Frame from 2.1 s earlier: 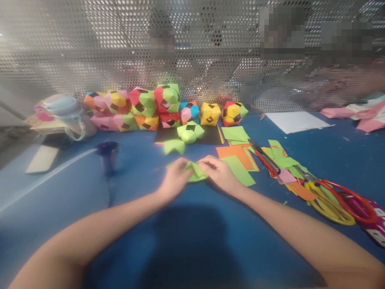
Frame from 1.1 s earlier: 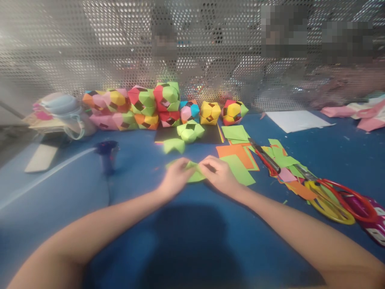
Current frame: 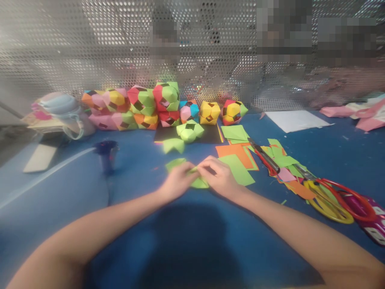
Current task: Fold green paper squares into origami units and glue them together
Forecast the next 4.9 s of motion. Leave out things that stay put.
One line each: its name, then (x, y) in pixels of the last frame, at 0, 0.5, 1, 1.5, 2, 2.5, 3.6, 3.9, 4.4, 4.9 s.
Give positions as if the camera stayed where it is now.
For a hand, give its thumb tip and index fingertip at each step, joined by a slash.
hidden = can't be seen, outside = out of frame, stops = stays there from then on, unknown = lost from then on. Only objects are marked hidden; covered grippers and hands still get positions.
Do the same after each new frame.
green folded paper unit: (199, 179) (194, 173) (194, 174) (195, 176) (196, 174) (197, 173) (198, 179) (199, 182) (196, 173) (195, 174)
left hand: (199, 171)/(196, 175) (193, 168)/(190, 168) (193, 170)/(191, 168) (194, 168)/(197, 168) (193, 169)/(191, 169) (195, 166)/(198, 164) (198, 169)/(200, 172) (200, 170)/(201, 174) (195, 169)/(197, 166) (193, 172)/(196, 171)

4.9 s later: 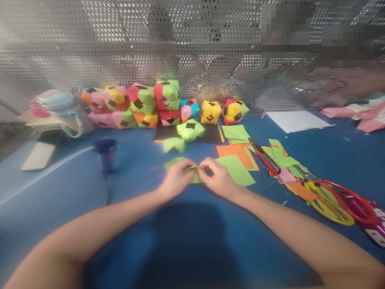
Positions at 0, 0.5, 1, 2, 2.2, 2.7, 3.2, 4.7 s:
green folded paper unit: (196, 174) (199, 179) (198, 177) (198, 173) (199, 173) (200, 171) (203, 190) (199, 168)
green folded paper unit: (171, 163) (171, 163) (171, 163) (171, 163) (171, 163) (171, 163) (171, 163) (189, 167)
left hand: (193, 172)/(197, 171) (195, 173)/(198, 172) (194, 170)/(196, 170) (195, 172)/(196, 168) (193, 171)/(196, 169) (196, 172)/(198, 168) (198, 186)/(205, 189) (192, 166)/(190, 167)
right hand: (200, 170)/(200, 173) (200, 169)/(199, 173) (200, 168)/(199, 171) (202, 168)/(200, 169) (202, 169)/(201, 168) (202, 168)/(201, 165) (209, 160)/(204, 164) (201, 164)/(203, 165)

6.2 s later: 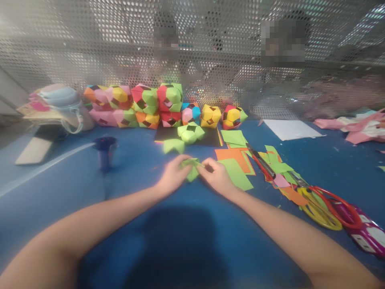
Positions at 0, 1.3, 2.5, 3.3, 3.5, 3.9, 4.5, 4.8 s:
left hand: (190, 166)/(193, 161) (193, 166)/(197, 163) (192, 167)/(198, 166) (192, 169)/(197, 169) stops

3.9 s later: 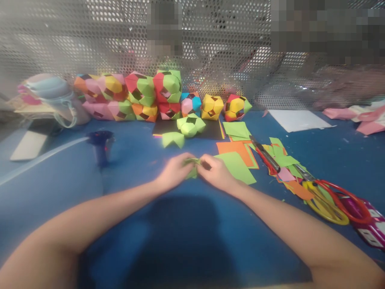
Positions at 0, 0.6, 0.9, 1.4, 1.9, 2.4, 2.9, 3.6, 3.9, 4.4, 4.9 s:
left hand: (192, 164)/(196, 164) (192, 165)/(196, 164) (191, 166)/(196, 165) (192, 167)/(197, 165) (190, 166)/(196, 165) (189, 163)/(194, 161) (197, 165)/(197, 162) (189, 162)/(191, 161) (188, 160)/(189, 158) (190, 161)/(191, 160) (192, 163)/(194, 162)
right hand: (197, 165)/(203, 170) (198, 165)/(203, 170) (198, 166)/(204, 170) (197, 166)/(203, 170) (197, 165)/(204, 171) (197, 168)/(199, 167) (198, 164)/(200, 165) (198, 164)/(199, 164) (197, 164)/(203, 168) (197, 165)/(203, 170) (197, 160)/(197, 163)

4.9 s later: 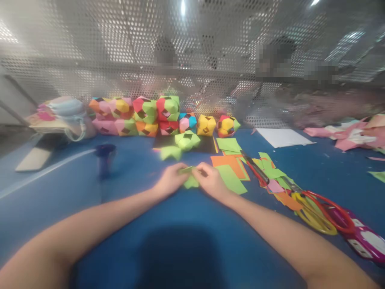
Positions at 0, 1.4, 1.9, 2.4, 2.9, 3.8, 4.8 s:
green folded paper unit: (191, 178) (184, 263) (176, 284) (161, 189) (168, 189) (171, 193) (171, 192)
green folded paper unit: (188, 175) (177, 256) (169, 276) (156, 186) (164, 185) (168, 189) (168, 188)
blue hot glue gun: (105, 155) (105, 155) (130, 156) (206, 180) (191, 200) stops
left hand: (188, 174)/(190, 174) (171, 252)/(183, 250) (159, 274)/(174, 272) (159, 188)/(159, 183) (165, 190)/(168, 185) (166, 195)/(172, 192) (167, 193)/(173, 188)
right hand: (193, 172)/(193, 175) (90, 181)/(105, 172) (126, 172)/(122, 170) (200, 195)/(195, 190) (188, 209)/(192, 206) (192, 207)/(195, 205) (195, 209)/(197, 207)

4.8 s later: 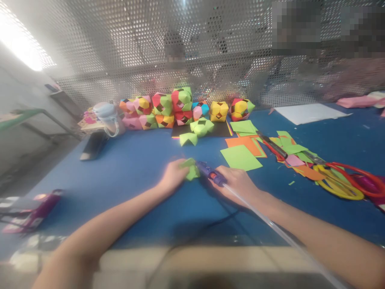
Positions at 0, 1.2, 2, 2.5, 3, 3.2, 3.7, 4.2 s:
green folded paper unit: (192, 169) (192, 170) (192, 169) (196, 175) (201, 184) (205, 193) (206, 189) (205, 193)
green folded paper unit: (188, 166) (189, 167) (189, 166) (192, 172) (196, 180) (201, 188) (203, 187) (202, 191)
blue hot glue gun: (212, 174) (212, 175) (215, 174) (220, 160) stops
right hand: (213, 179)/(215, 178) (211, 180)/(212, 177) (213, 178)/(214, 176) (218, 165)/(218, 163) (212, 187)/(213, 181) (207, 184)/(209, 183) (209, 183)/(210, 182) (210, 183)/(209, 188)

